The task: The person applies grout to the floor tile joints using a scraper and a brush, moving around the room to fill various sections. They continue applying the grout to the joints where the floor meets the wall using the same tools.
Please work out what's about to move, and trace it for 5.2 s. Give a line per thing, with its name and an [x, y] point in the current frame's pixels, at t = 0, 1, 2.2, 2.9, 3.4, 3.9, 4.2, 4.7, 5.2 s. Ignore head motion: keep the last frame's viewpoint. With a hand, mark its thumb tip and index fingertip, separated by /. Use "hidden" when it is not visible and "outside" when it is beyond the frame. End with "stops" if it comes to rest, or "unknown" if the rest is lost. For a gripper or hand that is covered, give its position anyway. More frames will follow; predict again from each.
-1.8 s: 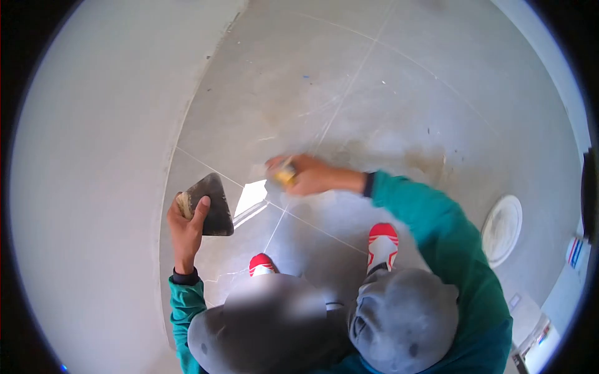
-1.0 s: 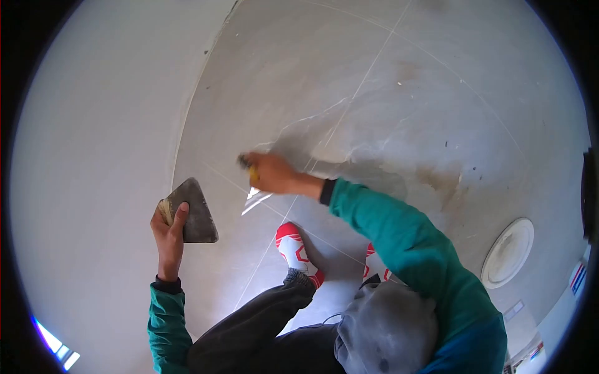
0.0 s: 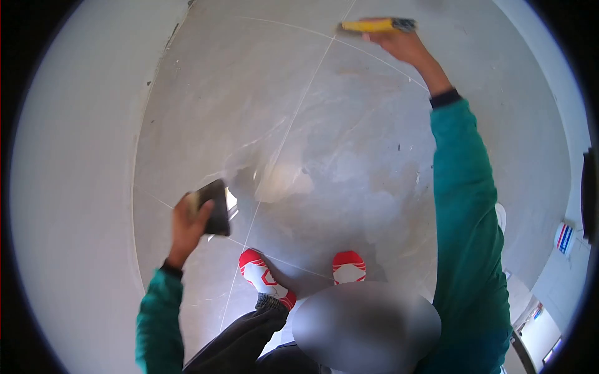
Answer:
wide metal scraper with wooden grip: [210, 208] [359, 137] [398, 144] [307, 137] [348, 141] [354, 150] [343, 134] [358, 142] [357, 142]
yellow-handled paint brush: [373, 26] [418, 124] [375, 51] [394, 120] [461, 127] [430, 93] [444, 171] [446, 178] [497, 217]
left hand: [211, 202]/[204, 203] [361, 129]/[349, 128] [398, 148]/[393, 141] [305, 130]/[297, 132] [348, 133]/[340, 133] [355, 143]/[348, 143] [344, 130]/[335, 129] [360, 136]/[348, 135] [361, 136]/[346, 133]
right hand: [366, 36]/[362, 23] [424, 127]/[416, 117] [384, 56]/[382, 45] [398, 126]/[391, 115] [459, 136]/[463, 127] [430, 99]/[430, 87] [443, 180]/[446, 163] [443, 189]/[452, 175] [492, 219]/[497, 214]

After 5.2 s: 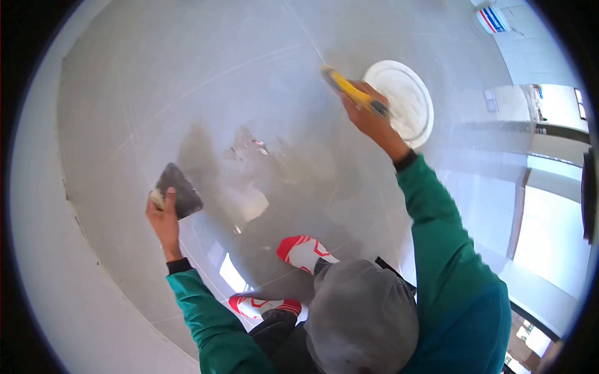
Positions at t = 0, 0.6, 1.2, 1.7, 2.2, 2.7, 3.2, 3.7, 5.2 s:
wide metal scraper with wooden grip: [177, 192] [171, 194] [181, 191] [188, 188] [189, 194] [198, 186] [191, 182] [178, 195] [242, 166]
yellow-handled paint brush: [348, 89] [428, 148] [396, 164] [334, 173] [373, 225] [367, 179] [370, 94] [360, 90] [314, 98]
left hand: [171, 189]/[168, 194] [162, 188]/[161, 189] [173, 185]/[172, 187] [179, 183]/[178, 184] [180, 187]/[180, 185] [188, 182]/[187, 181] [180, 176]/[181, 175] [167, 191]/[168, 190] [240, 164]/[230, 165]
right hand: [346, 96]/[346, 87] [424, 151]/[427, 150] [389, 167]/[389, 164] [324, 182]/[337, 165] [361, 230]/[369, 209] [352, 181]/[364, 159] [364, 98]/[365, 86] [352, 90]/[350, 78] [305, 102]/[293, 84]

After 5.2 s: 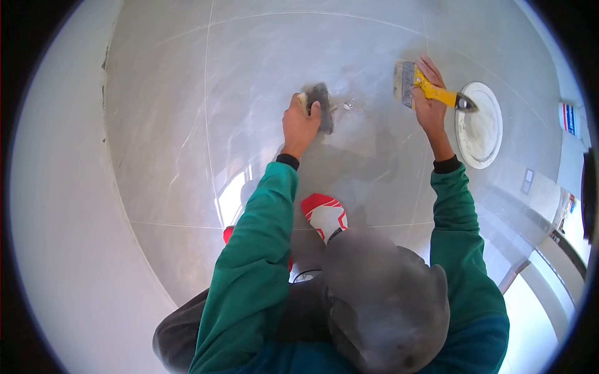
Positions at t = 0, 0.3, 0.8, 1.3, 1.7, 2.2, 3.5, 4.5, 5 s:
wide metal scraper with wooden grip: [317, 106] [288, 118] [271, 112] [325, 101] [318, 118] [323, 110] [477, 114] [331, 90] [428, 171]
yellow-handled paint brush: [426, 88] [424, 90] [330, 83] [367, 88] [393, 101] [345, 116] [515, 153] [453, 208] [453, 204]
left hand: [317, 103]/[305, 99] [281, 115]/[278, 111] [270, 110]/[263, 112] [325, 100]/[315, 92] [313, 117]/[303, 117] [324, 111]/[322, 109] [481, 111]/[472, 107] [323, 76]/[322, 79] [414, 179]/[417, 177]
right hand: [415, 85]/[416, 64] [413, 80]/[413, 72] [330, 92]/[328, 75] [369, 97]/[366, 75] [394, 109]/[397, 92] [348, 129]/[351, 108] [512, 148]/[516, 146] [458, 208]/[453, 209] [418, 182]/[421, 172]

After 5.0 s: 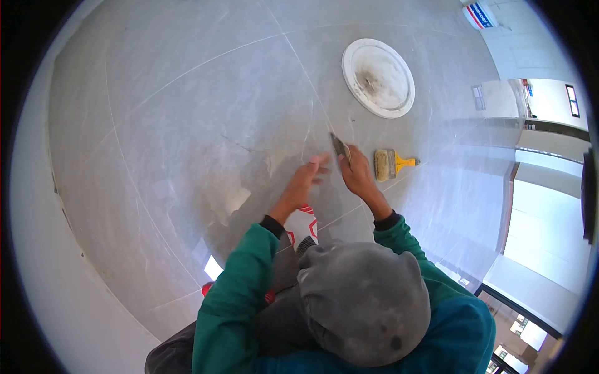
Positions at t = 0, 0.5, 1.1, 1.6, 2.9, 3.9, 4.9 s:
wide metal scraper with wooden grip: [341, 148] [340, 131] [345, 123] [346, 129] [346, 128] [370, 133] [345, 127]
left hand: [320, 163]/[328, 159] [196, 160]/[186, 153] stops
right hand: [336, 163]/[335, 153] [347, 141]/[345, 133] [357, 134]/[353, 125] [358, 135]/[349, 125] [353, 138]/[351, 132] [365, 131]/[370, 135] [354, 136]/[351, 132]

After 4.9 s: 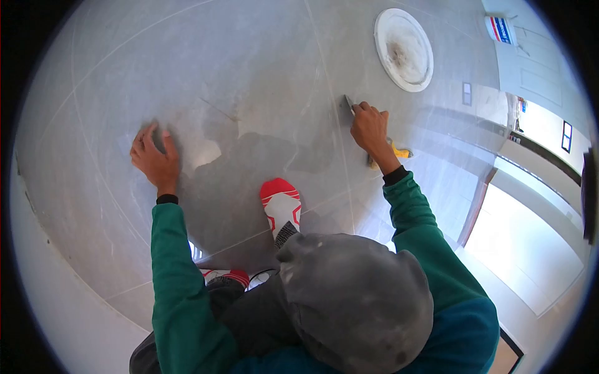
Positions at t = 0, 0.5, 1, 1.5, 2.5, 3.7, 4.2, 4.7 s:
wide metal scraper with wooden grip: [350, 106] [348, 110] [390, 89] [367, 93] [348, 107] [346, 107] [374, 106] [367, 107]
right hand: [358, 119]/[355, 113] [357, 120]/[356, 115] [388, 87]/[392, 86] [367, 94]/[371, 89] [355, 121]/[354, 115] [355, 118]/[356, 113] [370, 109]/[376, 109] [363, 110]/[369, 107]

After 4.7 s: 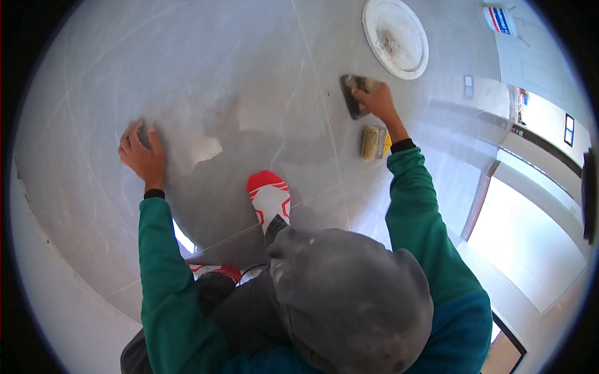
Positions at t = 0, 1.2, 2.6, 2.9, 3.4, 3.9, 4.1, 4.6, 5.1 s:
wide metal scraper with wooden grip: [357, 94] [375, 103] [353, 57] [333, 29] [341, 43] [357, 82] [350, 89] [158, 94] [95, 161]
yellow-handled paint brush: [380, 143] [380, 143] [380, 143] [380, 143] [380, 143] [380, 143] [380, 143] [380, 143] [392, 130]
left hand: [153, 127]/[141, 120] [337, 106]/[339, 88] [295, 133]/[295, 109] [286, 127]/[287, 103] [279, 126]/[282, 101] [279, 135]/[281, 112] [304, 155]/[297, 136] [150, 106]/[147, 103] [93, 153]/[88, 162]
right hand: [352, 98]/[360, 95] [375, 99]/[374, 100] [355, 55]/[363, 49] [331, 30]/[336, 22] [341, 42]/[344, 34] [352, 88]/[356, 82] [351, 86]/[351, 87] [389, 142]/[401, 157] [390, 127]/[386, 122]

